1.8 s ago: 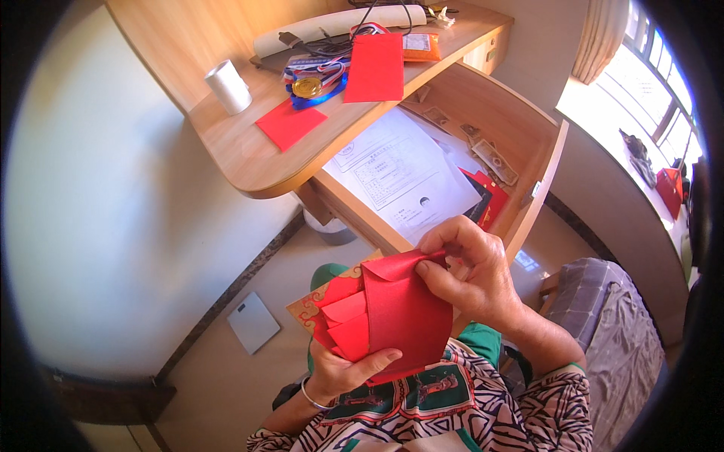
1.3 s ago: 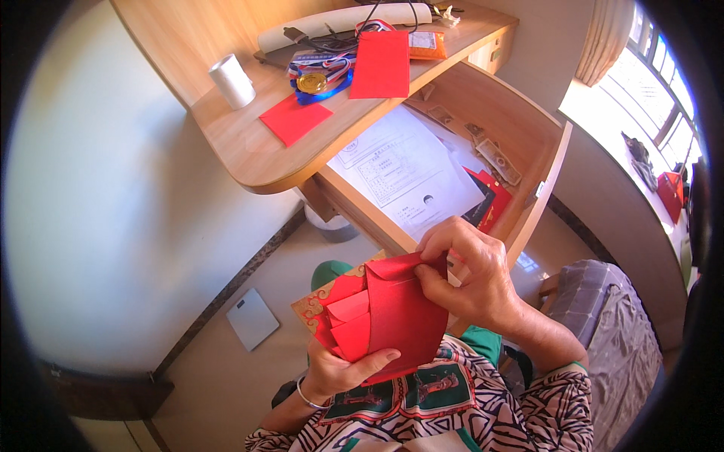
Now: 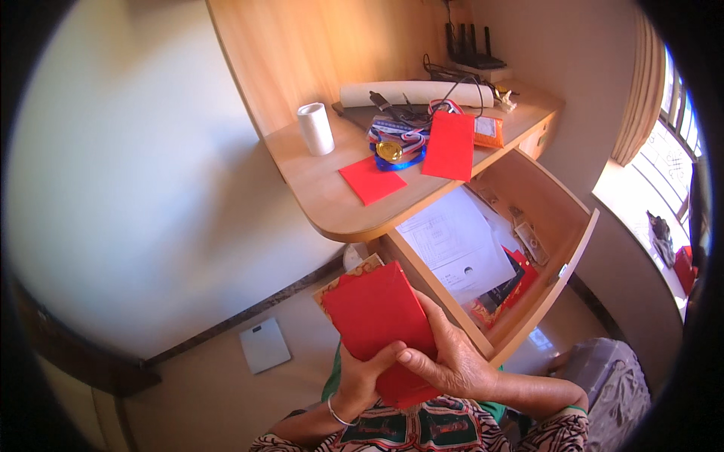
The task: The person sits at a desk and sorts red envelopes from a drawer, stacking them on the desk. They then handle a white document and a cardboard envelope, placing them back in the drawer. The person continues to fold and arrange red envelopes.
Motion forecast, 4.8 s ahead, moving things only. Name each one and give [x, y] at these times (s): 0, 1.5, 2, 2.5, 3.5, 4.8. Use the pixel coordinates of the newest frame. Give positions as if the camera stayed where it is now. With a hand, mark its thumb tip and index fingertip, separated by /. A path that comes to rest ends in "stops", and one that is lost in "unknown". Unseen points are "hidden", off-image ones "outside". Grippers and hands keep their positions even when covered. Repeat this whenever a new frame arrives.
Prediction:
stack of red envelopes: [379, 330] [265, 222] [311, 167] [323, 163] [323, 168] [352, 172]
long red envelope: [449, 146] [449, 146] [449, 146] [468, 138] [350, 152] hidden
small red envelope: [371, 180] [374, 159] [416, 158] stops
left hand: [398, 341]/[383, 313] [277, 229]/[273, 212] [321, 172]/[310, 162] [331, 171]/[315, 161] [331, 163]/[324, 158] [336, 182]/[308, 148]
right hand: [396, 359]/[411, 290] [383, 180]/[378, 175] [453, 131]/[456, 135] [479, 143]/[482, 149] [377, 149]/[385, 149] [376, 173]/[382, 154]

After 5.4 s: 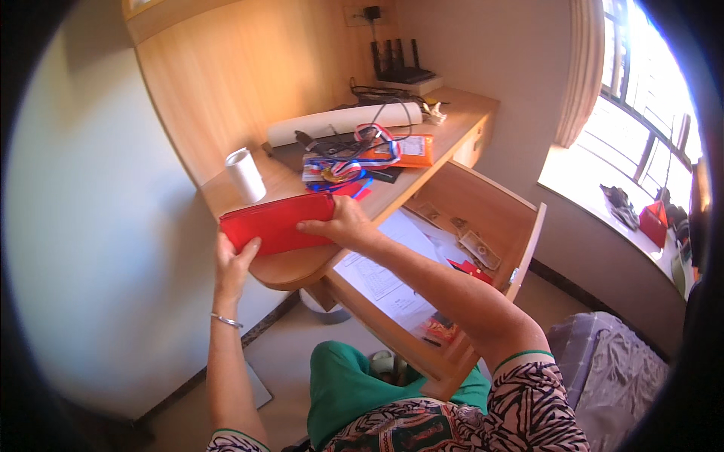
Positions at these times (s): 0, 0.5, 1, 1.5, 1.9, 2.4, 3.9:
white printed document: [385, 277] [385, 277] [396, 271] [397, 270] [464, 236] [458, 201] [296, 285]
left hand: [257, 237]/[244, 213] [246, 230]/[245, 211] [242, 218]/[230, 195] [275, 267]/[264, 241] [316, 314]/[315, 300] [324, 324]/[319, 294] [217, 320]/[244, 292]
right hand: [298, 227]/[305, 214] [342, 171]/[347, 168] [404, 240]/[417, 230] [397, 227]/[398, 221] [479, 196]/[486, 192] [534, 170]/[528, 165] [345, 228]/[341, 235]

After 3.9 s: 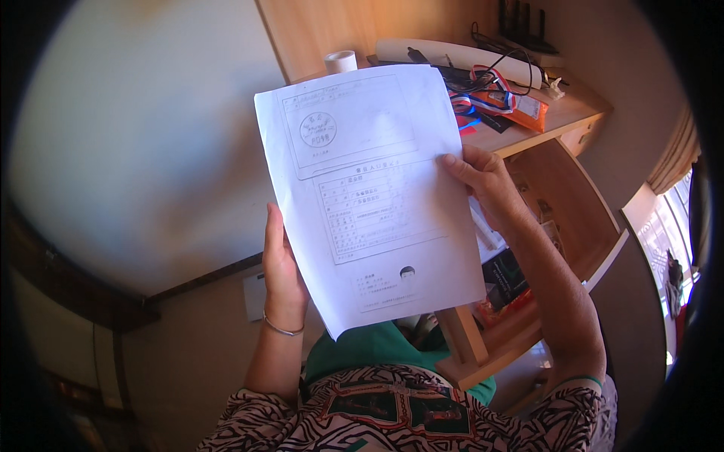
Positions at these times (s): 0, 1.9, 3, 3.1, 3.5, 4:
left hand: [267, 207]/[309, 188] [266, 221]/[304, 199] [268, 223]/[300, 204] [267, 225]/[300, 205] [264, 226]/[300, 205] [257, 225]/[292, 204]
right hand: [440, 155]/[433, 163] [445, 160]/[434, 163] [440, 169]/[431, 177] [439, 171]/[431, 177] stops

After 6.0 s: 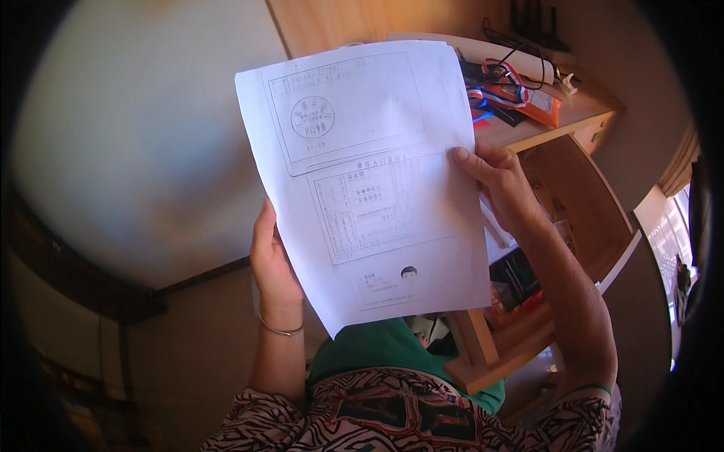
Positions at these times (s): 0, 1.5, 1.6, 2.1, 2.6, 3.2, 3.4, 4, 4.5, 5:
white printed document: [368, 181] [381, 178] [376, 179] [343, 205] [334, 215] [324, 220] [321, 220] [321, 220] [314, 224] [290, 232]
translucent plastic zip pouch: hidden hidden hidden [489, 201] [482, 186] [507, 189] [529, 201] [563, 158] [481, 86] [425, 87]
left hand: [261, 202]/[297, 180] [300, 188]/[331, 170] [294, 188]/[326, 169] [258, 210]/[288, 191] [256, 226]/[287, 205] [244, 234]/[277, 211] [244, 233]/[277, 211] [244, 238]/[276, 214] [243, 243]/[269, 221] [227, 247]/[251, 224]
right hand: [454, 146]/[442, 155] [470, 135]/[458, 147] [473, 133]/[460, 149] [501, 198]/[515, 197] [487, 224]/[505, 182] [528, 198]/[530, 187] [550, 210]/[549, 197] [596, 195]/[569, 183] [499, 87]/[493, 90] [442, 91]/[454, 92]

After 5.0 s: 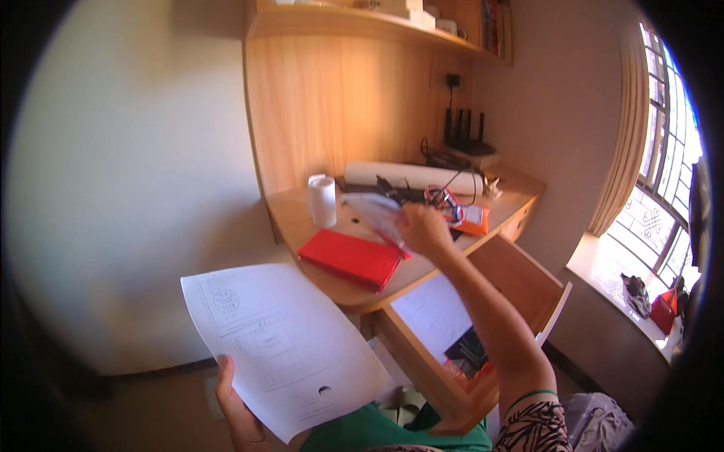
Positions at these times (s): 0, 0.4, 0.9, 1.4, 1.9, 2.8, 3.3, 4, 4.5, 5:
white printed document: [281, 345] [278, 345] [278, 346] [274, 348] [291, 349] [294, 348] [293, 348] [291, 345] [291, 344] [301, 346]
translucent plastic zip pouch: [379, 215] [371, 228] [387, 232] stops
cardboard EMS envelope: hidden hidden hidden hidden hidden [468, 289] [477, 289] [501, 290] [540, 285] [572, 285]
left hand: [224, 357]/[240, 337] [220, 355]/[241, 334] [216, 352]/[239, 334] [215, 350]/[241, 330] [234, 349]/[261, 330] [242, 347]/[268, 329] [238, 348]/[264, 329] [233, 348]/[261, 330] [230, 348]/[257, 330] [246, 358]/[264, 332]
right hand: [397, 220]/[405, 219] [384, 238]/[400, 229] [469, 265]/[474, 273] [455, 313]/[463, 296] [457, 309]/[470, 300] [474, 295]/[478, 294] [476, 282]/[479, 283] [500, 268]/[498, 269] [570, 262]/[570, 268] [611, 276]/[605, 278]

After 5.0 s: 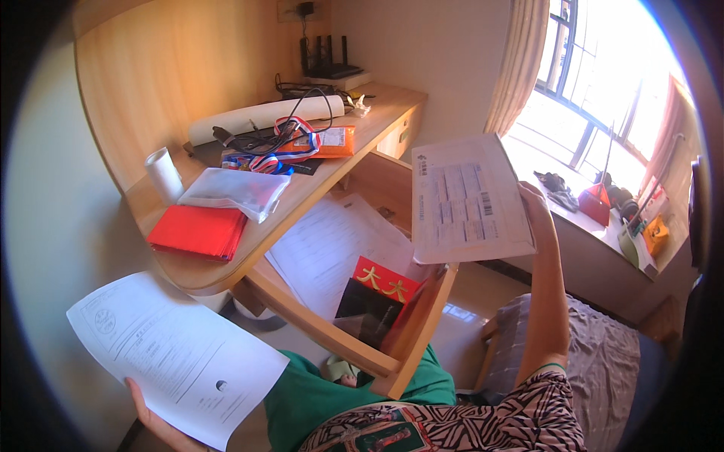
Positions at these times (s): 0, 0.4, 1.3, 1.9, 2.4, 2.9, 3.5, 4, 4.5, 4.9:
white printed document: [175, 356] [173, 353] [170, 433] [182, 439] [183, 443] [185, 444] [204, 439] [206, 436] [204, 425] [130, 340]
cardboard EMS envelope: [468, 200] [478, 164] [108, 337] [102, 338] [111, 340] [109, 346] [114, 354] [116, 355] [113, 362] [119, 391]
left hand: [133, 388]/[142, 354] [129, 385]/[143, 354] [124, 401]/[118, 385] [128, 396]/[128, 388] [127, 394]/[129, 384] [123, 395]/[124, 384] [107, 398]/[109, 371] [110, 398]/[114, 372] [127, 393]/[136, 363] [137, 386]/[147, 355]
right hand: [517, 184]/[509, 186] [535, 169]/[526, 162] [129, 272]/[132, 282] [134, 265]/[133, 270] [146, 262]/[141, 260] [127, 295]/[134, 289] [120, 308]/[116, 317] [109, 349]/[120, 334] [135, 436]/[108, 388] outside/[129, 425]

